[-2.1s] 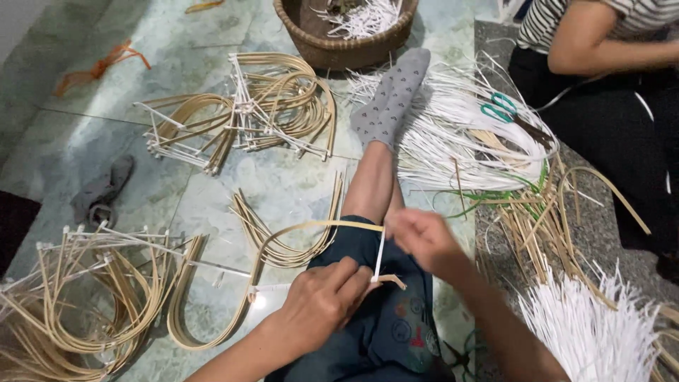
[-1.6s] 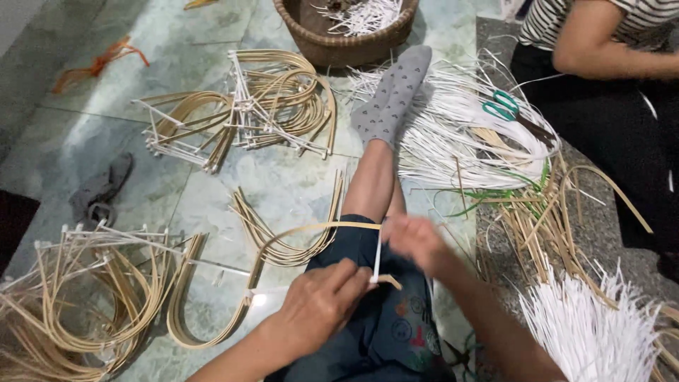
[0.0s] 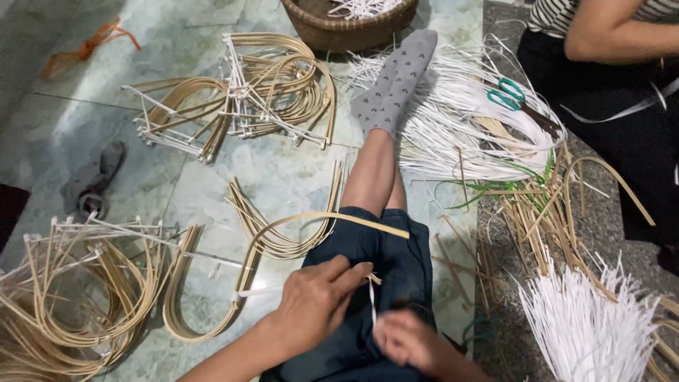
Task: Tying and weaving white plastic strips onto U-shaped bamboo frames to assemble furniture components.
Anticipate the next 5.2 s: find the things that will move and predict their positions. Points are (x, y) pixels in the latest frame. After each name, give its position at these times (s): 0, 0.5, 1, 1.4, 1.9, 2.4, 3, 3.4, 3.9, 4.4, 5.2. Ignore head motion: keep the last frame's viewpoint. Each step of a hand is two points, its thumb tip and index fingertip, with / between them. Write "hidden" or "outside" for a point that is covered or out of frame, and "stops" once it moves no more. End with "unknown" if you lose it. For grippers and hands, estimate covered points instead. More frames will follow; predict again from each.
U-shaped bamboo frame: (271, 225) (304, 246) (310, 254) (308, 273) (284, 298) (271, 309) (276, 308) (276, 310) (276, 312) (275, 313) (305, 325)
white plastic strip: (372, 297) (396, 300) (433, 279) (441, 277) (400, 317) (397, 314) (402, 312) (401, 308) (404, 329) (404, 332) (385, 312)
left hand: (354, 288)/(368, 266) (370, 281)/(380, 285) (429, 289)/(443, 283) (389, 205)/(391, 192) (375, 286)/(386, 278) (384, 310)/(395, 295) (395, 328)/(399, 316) (408, 338)/(396, 320) (383, 332)/(404, 319) (380, 341)/(407, 318) (381, 295)/(390, 291)
right hand: (385, 321)/(386, 337) (406, 296)/(398, 290) (445, 276)/(438, 262) (450, 271)/(447, 266) (398, 308)/(402, 298) (395, 301)/(403, 294) (392, 293)/(397, 298) (391, 282)/(399, 290) (403, 326)/(407, 336) (410, 314)/(424, 333) (402, 298)/(405, 282)

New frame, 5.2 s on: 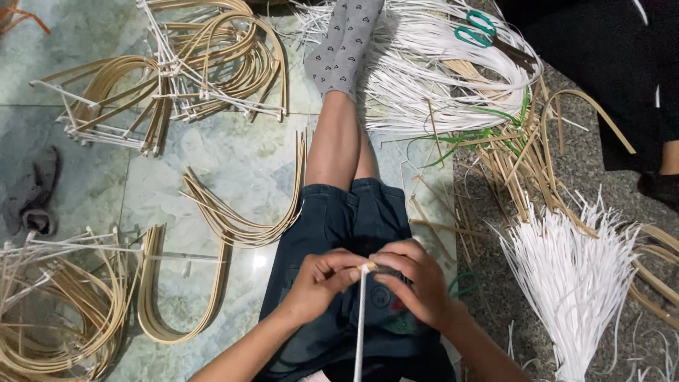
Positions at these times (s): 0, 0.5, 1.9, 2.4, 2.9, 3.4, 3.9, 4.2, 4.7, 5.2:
U-shaped bamboo frame: (278, 318) (270, 317) (260, 323) (267, 315) (263, 317) (257, 347) (260, 306) (257, 307) stops
white plastic strip: (363, 292) (368, 303) (364, 304) (351, 284) (358, 290) (354, 248) (362, 279) (365, 281) (366, 288) (365, 289)
left hand: (358, 273)/(368, 268) (363, 286)/(376, 279) (355, 302)/(370, 293) (345, 267)/(356, 259) (348, 267)/(358, 256) (330, 234)/(336, 226) (347, 247)/(355, 238) (350, 254)/(360, 244) (350, 263)/(363, 253) (356, 269)/(365, 262)
right hand: (380, 276)/(381, 259) (381, 298)/(383, 273) (397, 267)/(399, 283) (377, 295)/(375, 267) (369, 267)/(361, 262) (482, 352)/(478, 338) (370, 252)/(375, 250) (370, 252)/(373, 253) (371, 261)/(374, 260) (366, 265)/(368, 250)

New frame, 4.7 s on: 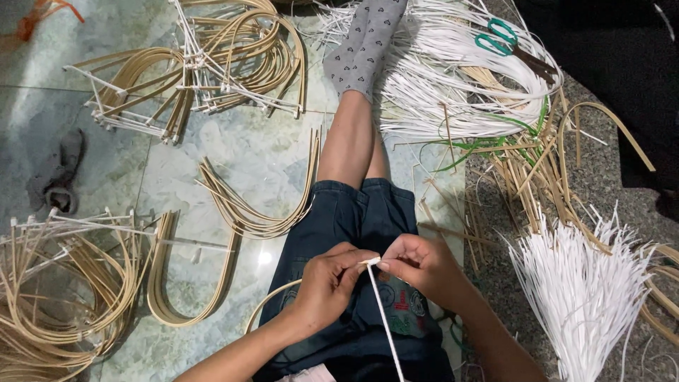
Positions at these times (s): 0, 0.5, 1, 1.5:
U-shaped bamboo frame: (263, 303) (265, 302) (273, 300) (282, 349)
white plastic strip: (377, 292) (375, 292) (383, 295) (375, 264)
left hand: (362, 266)/(376, 256) (367, 273)/(376, 266) (375, 276)/(385, 271) (363, 274)/(380, 264)
right hand: (383, 265)/(385, 265) (378, 269)/(381, 255) (376, 260)/(378, 259) (409, 280)/(403, 287)

